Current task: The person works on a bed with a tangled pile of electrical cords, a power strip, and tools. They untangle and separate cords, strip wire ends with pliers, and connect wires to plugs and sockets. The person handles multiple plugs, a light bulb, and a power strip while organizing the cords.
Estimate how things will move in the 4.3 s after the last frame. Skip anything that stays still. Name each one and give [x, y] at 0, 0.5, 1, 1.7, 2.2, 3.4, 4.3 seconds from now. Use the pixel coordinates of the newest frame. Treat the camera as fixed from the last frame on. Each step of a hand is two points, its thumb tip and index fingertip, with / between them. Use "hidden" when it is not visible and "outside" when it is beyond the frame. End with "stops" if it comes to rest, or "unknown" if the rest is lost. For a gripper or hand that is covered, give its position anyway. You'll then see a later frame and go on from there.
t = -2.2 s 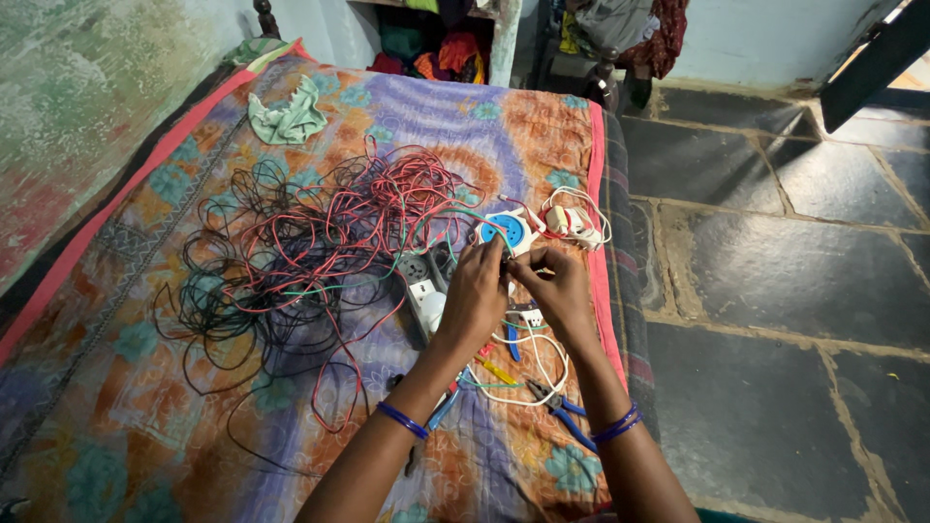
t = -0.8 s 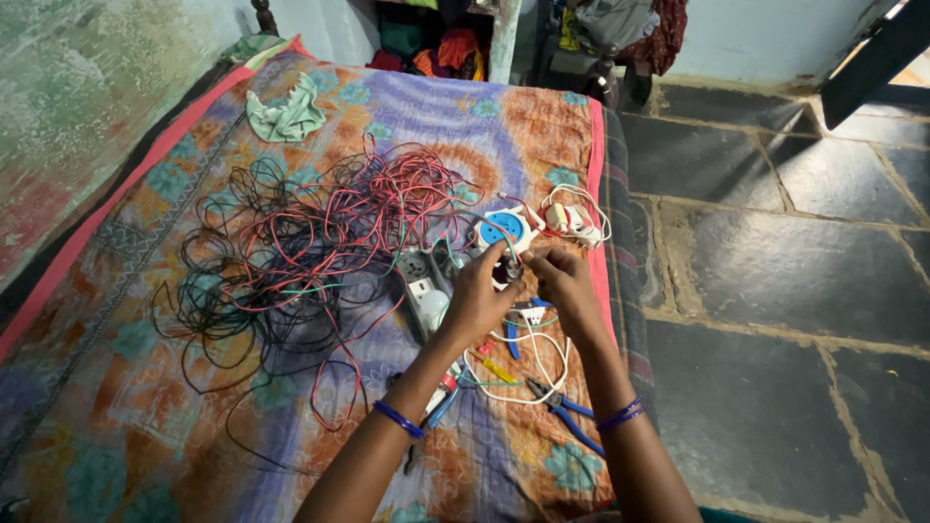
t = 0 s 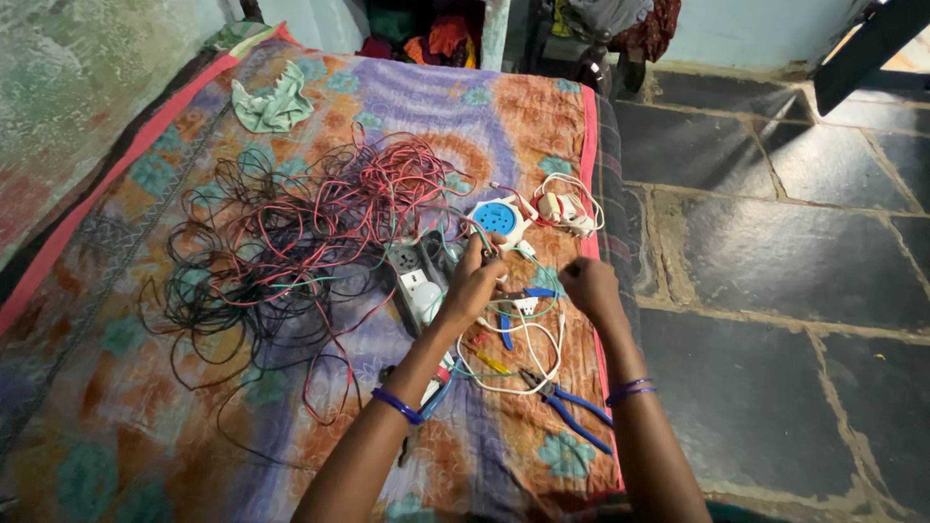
black bulb holder: [490, 259] [518, 271] [528, 294] [519, 287] [510, 272] [505, 264] [513, 263]
green electrical wire: [453, 214] [470, 244] [476, 249] [469, 247] [458, 237] [466, 198] [479, 191]
left hand: [502, 266]/[502, 245] [523, 278]/[530, 269] [526, 276]/[536, 273] [517, 265]/[526, 264] [500, 255]/[503, 243] [509, 255]/[504, 254] [510, 258]/[512, 250]
right hand: [563, 274]/[567, 274] [595, 322]/[591, 316] [566, 332]/[574, 337] [547, 284]/[551, 279] [513, 263]/[503, 255] [509, 268]/[507, 265] [528, 253]/[522, 254]

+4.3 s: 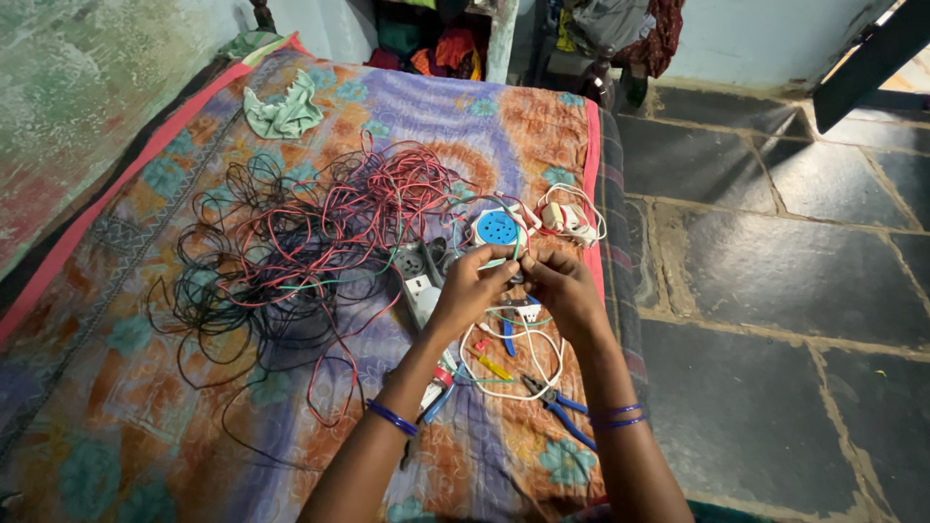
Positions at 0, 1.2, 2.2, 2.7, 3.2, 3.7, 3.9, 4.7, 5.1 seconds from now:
black bulb holder: [517, 270] [520, 267] [523, 269] [506, 277] [497, 279] [504, 265] [507, 264] [596, 316] [583, 334]
green electrical wire: [485, 199] [490, 205] [489, 209] [461, 229] [451, 225] [450, 229] [449, 229] [441, 244] [442, 249]
left hand: [515, 265]/[517, 258] [518, 277]/[517, 245] [517, 279]/[524, 248] [500, 243]/[507, 246] [493, 244]/[497, 250] [494, 238]/[494, 252] [491, 233]/[493, 247] [477, 237]/[477, 243] [485, 245]/[486, 247]
right hand: [533, 261]/[526, 262] [542, 253]/[530, 257] [557, 247]/[550, 251] [527, 261]/[518, 263] [518, 258]/[513, 273] [495, 280]/[509, 252] [496, 278]/[517, 255] [587, 322]/[601, 311] [577, 338]/[593, 332]

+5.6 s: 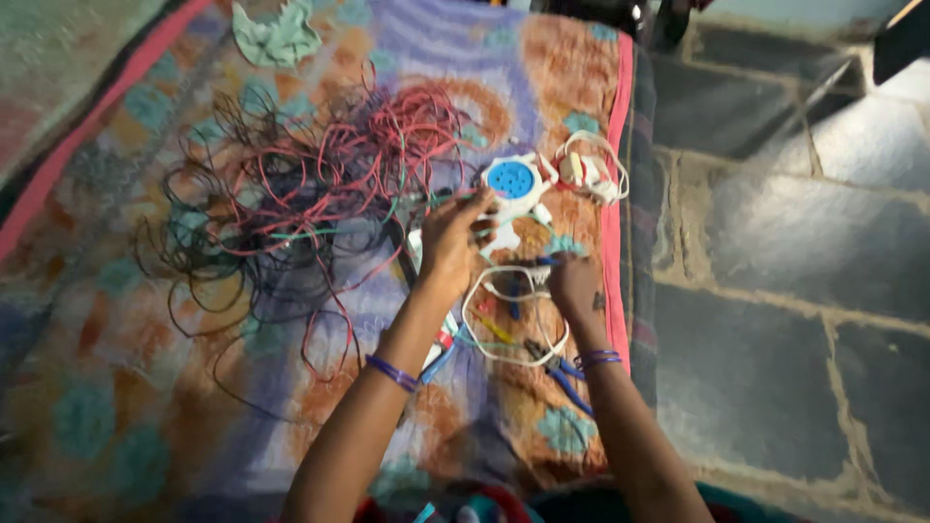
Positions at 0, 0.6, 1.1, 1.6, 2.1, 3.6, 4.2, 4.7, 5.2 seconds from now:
small blue-handled cutting pliers: [516, 279] [508, 276] [544, 221] [540, 219] [499, 235] [511, 244] [504, 264] [515, 266] [533, 272]
green electrical wire: [439, 199] [426, 196] [452, 195] [464, 186] [448, 192] [450, 169] [438, 164] [467, 174] [476, 173]
left hand: [485, 194]/[485, 199] [476, 197]/[478, 201] [503, 207]/[501, 209] [522, 228]/[514, 219] [490, 195]/[490, 196] [500, 173]/[499, 176] [481, 159]/[482, 158] [503, 174]/[504, 170] [512, 180]/[515, 197]
right hand: [558, 267]/[557, 258] [542, 260]/[538, 257] [547, 220]/[556, 208] [541, 211]/[541, 197] [484, 244]/[509, 191] [528, 245]/[495, 213] [496, 256]/[520, 205] [505, 251]/[545, 194] [516, 247]/[548, 194]

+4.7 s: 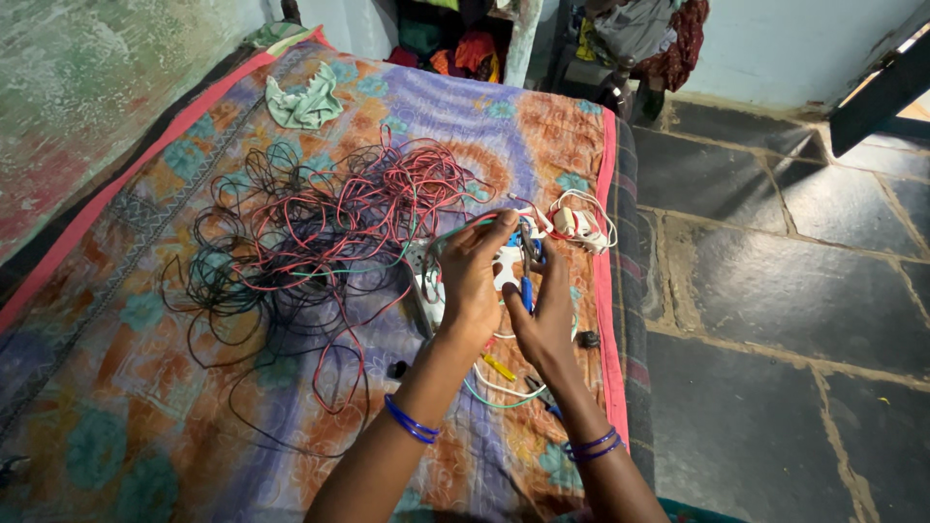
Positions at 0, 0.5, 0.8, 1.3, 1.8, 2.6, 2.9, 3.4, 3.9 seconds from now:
small blue-handled cutting pliers: [527, 260] [536, 261] [553, 255] [543, 261] [634, 239] [524, 265] stops
green electrical wire: [477, 219] [484, 219] [500, 215] [506, 212] [475, 222] [485, 217] [486, 219] [464, 222] [462, 203]
left hand: [508, 219]/[508, 217] [515, 225]/[518, 240] [527, 233]/[512, 239] [513, 228]/[519, 210] [498, 228]/[489, 222] [496, 221]/[494, 207] [500, 224]/[497, 211] [480, 214]/[473, 206] [469, 209]/[465, 198]
right hand: [508, 289]/[544, 240] [519, 285]/[547, 239] [533, 278]/[563, 230] [529, 284]/[560, 224] [596, 250]/[633, 212] [507, 294]/[537, 243] stops

